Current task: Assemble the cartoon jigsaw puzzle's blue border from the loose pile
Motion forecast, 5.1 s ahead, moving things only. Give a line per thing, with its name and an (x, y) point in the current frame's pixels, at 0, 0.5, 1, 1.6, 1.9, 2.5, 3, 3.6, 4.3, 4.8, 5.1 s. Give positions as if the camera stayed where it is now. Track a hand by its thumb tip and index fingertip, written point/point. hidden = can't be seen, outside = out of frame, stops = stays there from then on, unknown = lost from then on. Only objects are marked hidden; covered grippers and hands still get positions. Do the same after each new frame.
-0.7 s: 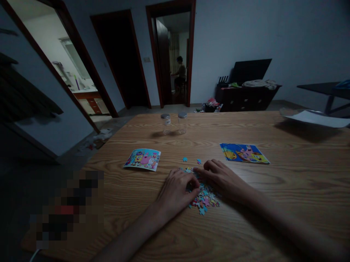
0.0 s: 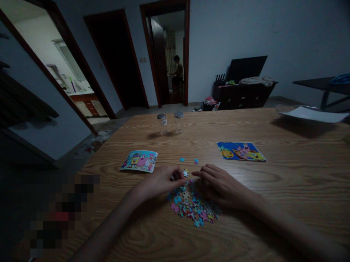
left hand: (185, 180)/(184, 181) (190, 166)/(188, 166) (183, 176)/(186, 173) (170, 167)/(179, 167) (168, 168)/(173, 172) (175, 187)/(170, 183) (169, 183)/(171, 184) (171, 184)/(171, 181) (168, 176)/(168, 172) stops
right hand: (203, 187)/(192, 177) (201, 176)/(199, 176) (196, 178)/(192, 178) (205, 177)/(200, 178) (205, 183)/(199, 183) (209, 185)/(204, 186) (212, 186)/(204, 185) (208, 181)/(202, 184) stops

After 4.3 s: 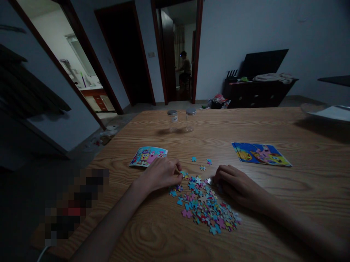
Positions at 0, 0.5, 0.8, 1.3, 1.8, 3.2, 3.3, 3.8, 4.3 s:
teal patterned puzzle piece: (183, 173) (185, 172) (186, 172) (185, 165) (186, 163) (188, 159) stops
left hand: (179, 175)/(179, 171) (180, 174)/(181, 171) (180, 174)/(181, 170) (181, 165)/(180, 161) (180, 163)/(183, 159) (182, 160)/(186, 155) (184, 161)/(187, 156) (185, 161)/(185, 160) (188, 164)/(186, 157)

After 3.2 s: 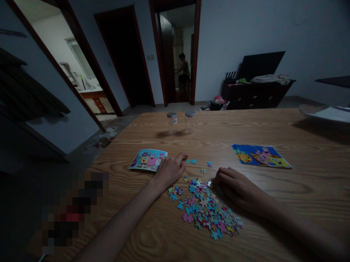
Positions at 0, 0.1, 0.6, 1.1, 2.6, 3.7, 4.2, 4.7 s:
left hand: (182, 163)/(186, 158) (184, 164)/(187, 159) (185, 164)/(186, 162) (188, 167)/(186, 159) (183, 163)/(182, 161) (182, 166)/(185, 164) (171, 199)/(177, 191) (174, 199)/(177, 192)

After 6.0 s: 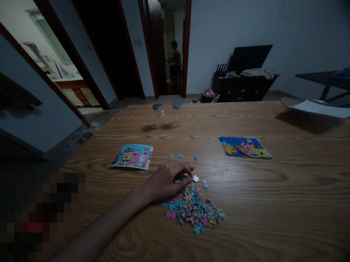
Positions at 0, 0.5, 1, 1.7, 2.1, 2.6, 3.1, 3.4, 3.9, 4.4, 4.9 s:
left hand: (192, 182)/(193, 177) (195, 183)/(194, 180) (191, 175)/(193, 174) (173, 170)/(174, 166) (180, 174)/(184, 170) (181, 176)/(184, 173) (181, 172)/(182, 171) (181, 183)/(176, 172) (170, 161)/(164, 167) (171, 162)/(168, 164) (171, 161)/(167, 164)

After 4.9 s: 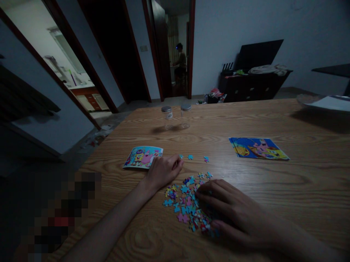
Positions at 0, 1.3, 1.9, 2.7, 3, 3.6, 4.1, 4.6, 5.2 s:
light blue puzzle piece: hidden hidden (186, 180) (187, 177) (191, 169) (180, 157) stops
left hand: (181, 162)/(177, 165) (182, 162)/(179, 168) (182, 194)/(182, 183) (187, 177)/(182, 178) (189, 169)/(185, 172) (177, 155)/(178, 156) (178, 160)/(181, 157) stops
right hand: (213, 224)/(196, 199) (213, 220)/(197, 206) (222, 174)/(214, 176) (219, 176)/(214, 178) (212, 177)/(205, 173) (193, 158)/(191, 156) (187, 158)/(184, 156) stops

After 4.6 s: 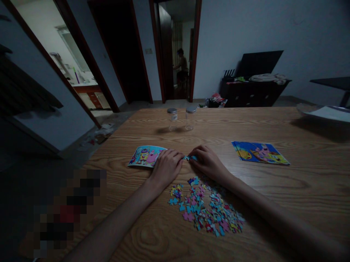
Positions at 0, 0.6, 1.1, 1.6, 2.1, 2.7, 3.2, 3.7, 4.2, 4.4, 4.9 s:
left hand: (182, 161)/(185, 158) (181, 160)/(183, 157) (188, 166)/(193, 160) (187, 165)/(191, 160) (185, 162)/(185, 158) (180, 159)/(180, 157) (180, 157)/(180, 156) (186, 160)/(187, 159) (186, 163)/(180, 171) (180, 159)/(173, 172) (180, 160)/(173, 172)
right hand: (190, 160)/(189, 157) (192, 159)/(190, 156) (197, 157)/(195, 155) (198, 158)/(196, 156) (203, 152)/(199, 152) (209, 159)/(202, 152) (209, 152)/(207, 147) (229, 169)/(225, 171) (226, 179)/(225, 179) (223, 178)/(223, 180) (226, 183)/(224, 181)

